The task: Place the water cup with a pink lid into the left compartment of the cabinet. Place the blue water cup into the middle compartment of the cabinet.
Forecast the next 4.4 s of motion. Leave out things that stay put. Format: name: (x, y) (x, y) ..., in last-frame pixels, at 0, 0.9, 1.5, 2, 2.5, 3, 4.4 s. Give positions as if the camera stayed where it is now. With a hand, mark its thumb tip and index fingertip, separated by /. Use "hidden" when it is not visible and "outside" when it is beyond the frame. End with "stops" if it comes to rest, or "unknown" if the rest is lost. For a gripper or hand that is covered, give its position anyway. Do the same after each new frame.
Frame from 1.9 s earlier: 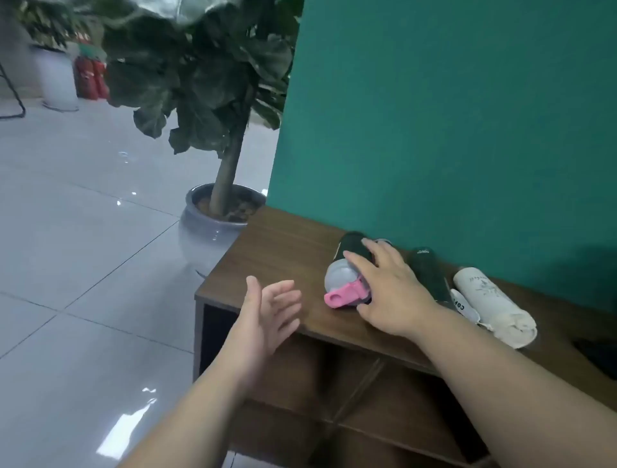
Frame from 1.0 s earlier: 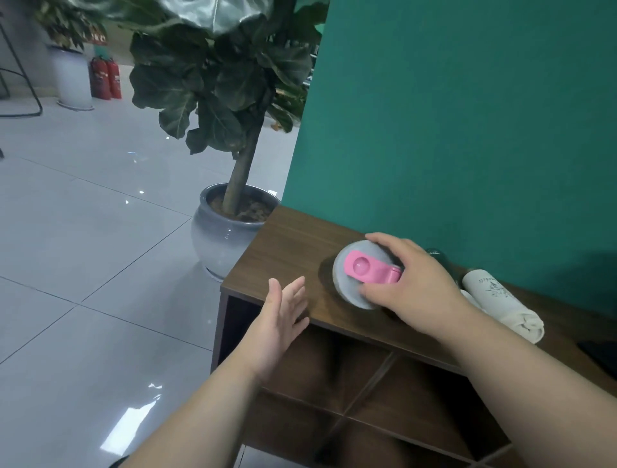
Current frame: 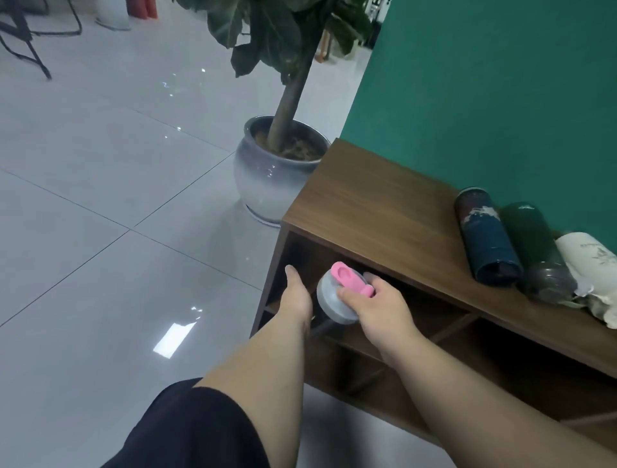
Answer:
shaker bottle with gray and pink lid: (336, 300) (318, 272) (320, 279) stops
blue patterned thermos: (486, 237) (486, 237) (486, 237) (484, 227) (492, 251) (460, 367) (377, 304)
left hand: (289, 260)/(308, 290) (291, 249)/(299, 265) (380, 302)/(386, 321) (411, 273)/(435, 283) (402, 266)/(419, 267) (356, 316)/(385, 340) (340, 281)/(364, 296)
right hand: (338, 289)/(355, 275) (320, 254)/(327, 262) (411, 343)/(403, 337) (470, 253)/(510, 234) (520, 282)/(549, 254) (525, 388)/(559, 345) (384, 272)/(396, 278)

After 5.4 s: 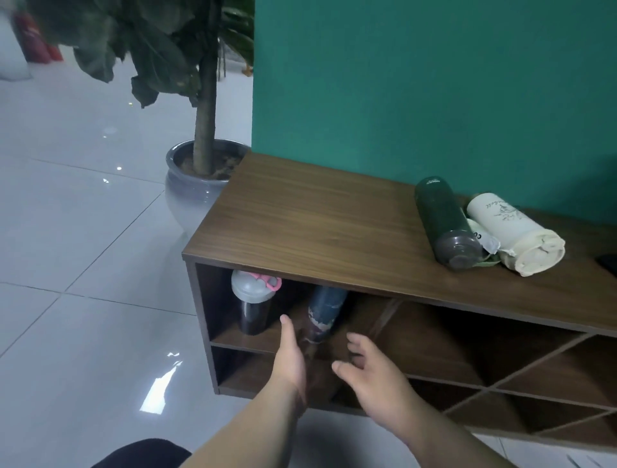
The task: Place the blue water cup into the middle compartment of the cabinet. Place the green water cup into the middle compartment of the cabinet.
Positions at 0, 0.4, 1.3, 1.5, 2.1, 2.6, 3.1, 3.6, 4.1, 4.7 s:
dark green water bottle: (446, 223) (446, 223) (453, 231) (477, 261) (532, 380) (444, 342) (419, 326) (407, 328) (411, 327) (413, 329)
left hand: (289, 306)/(323, 330) (356, 324)/(390, 344) (410, 225)/(420, 223) (407, 235)/(424, 229) (448, 343)/(439, 345) (399, 318)/(417, 337) (396, 312)/(405, 320) (397, 305)/(398, 311) stops
right hand: (331, 364)/(344, 335) (440, 337)/(435, 333) (454, 260)/(478, 229) (498, 292)/(525, 256) (586, 391)/outside (467, 330)/(480, 321) (435, 308)/(438, 317) (426, 305)/(430, 310) (433, 301)/(436, 302) (438, 298)/(439, 296)

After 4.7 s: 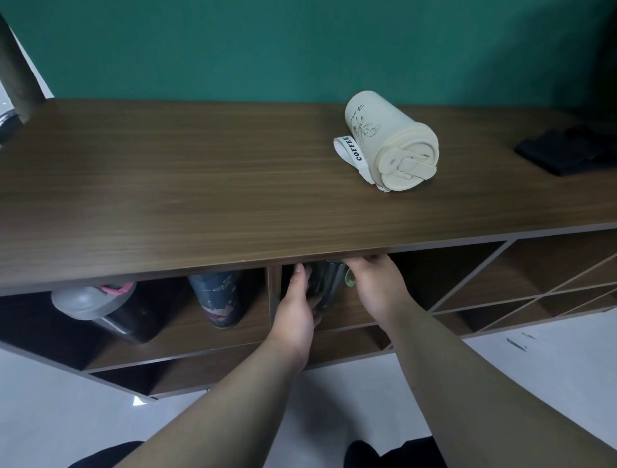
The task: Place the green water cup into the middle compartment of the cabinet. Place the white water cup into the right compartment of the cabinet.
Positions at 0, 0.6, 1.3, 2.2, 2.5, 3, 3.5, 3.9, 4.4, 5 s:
white coffee tumbler with strap: (391, 141) (391, 141) (377, 124) (450, 363) (418, 312) (399, 281) (391, 282) (388, 278) (398, 273) (408, 268)
left hand: (299, 264)/(312, 263) (321, 282)/(343, 287) (288, 238)/(335, 213) (351, 323)/(383, 322) (357, 300)/(383, 315) (360, 273)/(385, 283) (364, 268)/(391, 273) (366, 269)/(385, 267) (395, 272)/(391, 256) (426, 289)/(392, 256)
right hand: (338, 245)/(342, 240) (373, 299)/(359, 292) (363, 164)/(418, 115) (454, 370)/(496, 304) (422, 313)/(456, 275) (400, 275)/(419, 261) (396, 265)/(411, 272) (383, 249)/(387, 256) (429, 267)/(421, 250) (454, 247)/(437, 236)

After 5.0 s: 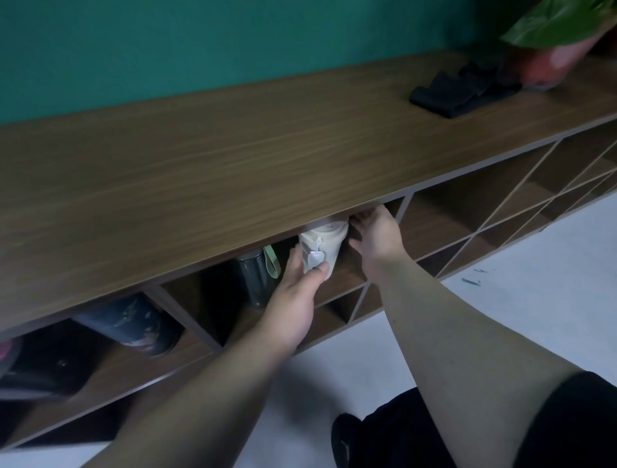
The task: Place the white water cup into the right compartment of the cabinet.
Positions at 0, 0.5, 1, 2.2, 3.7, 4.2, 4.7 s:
left hand: (332, 265)/(306, 237) (342, 253)/(336, 222) (338, 253)/(327, 227) (328, 291)/(308, 243) (236, 270)/(242, 245) (249, 279)/(237, 251) (233, 303)/(220, 278)
right hand: (365, 213)/(347, 206) (361, 201)/(340, 196) (373, 211)/(336, 209) (333, 272)/(325, 276) (253, 298)/(237, 255) (249, 296)/(238, 256) (257, 344)/(260, 339)

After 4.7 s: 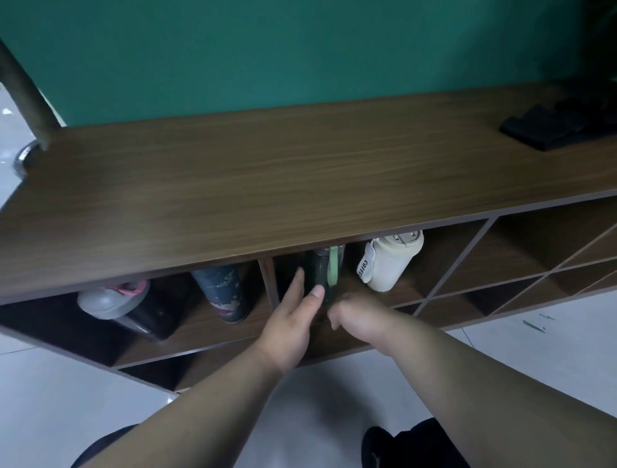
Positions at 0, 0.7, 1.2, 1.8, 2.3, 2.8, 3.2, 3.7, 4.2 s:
shaker bottle with gray and pink lid: (129, 308) (129, 308) (137, 301) (144, 299) stops
left hand: (323, 285)/(303, 265) (84, 340)/(99, 310) (75, 322)/(91, 323) (71, 303)/(115, 300) (79, 305)/(111, 297) (84, 300)/(121, 296) (69, 295)/(112, 293) (68, 291)/(112, 290) (62, 288)/(109, 290)
right hand: (330, 327)/(331, 324) (153, 339)/(164, 291) (114, 313)/(107, 308) (95, 327)/(118, 292) (105, 348)/(100, 294) (100, 357)/(136, 286) (106, 360)/(141, 291) (132, 282)/(115, 284) (124, 287)/(117, 286)

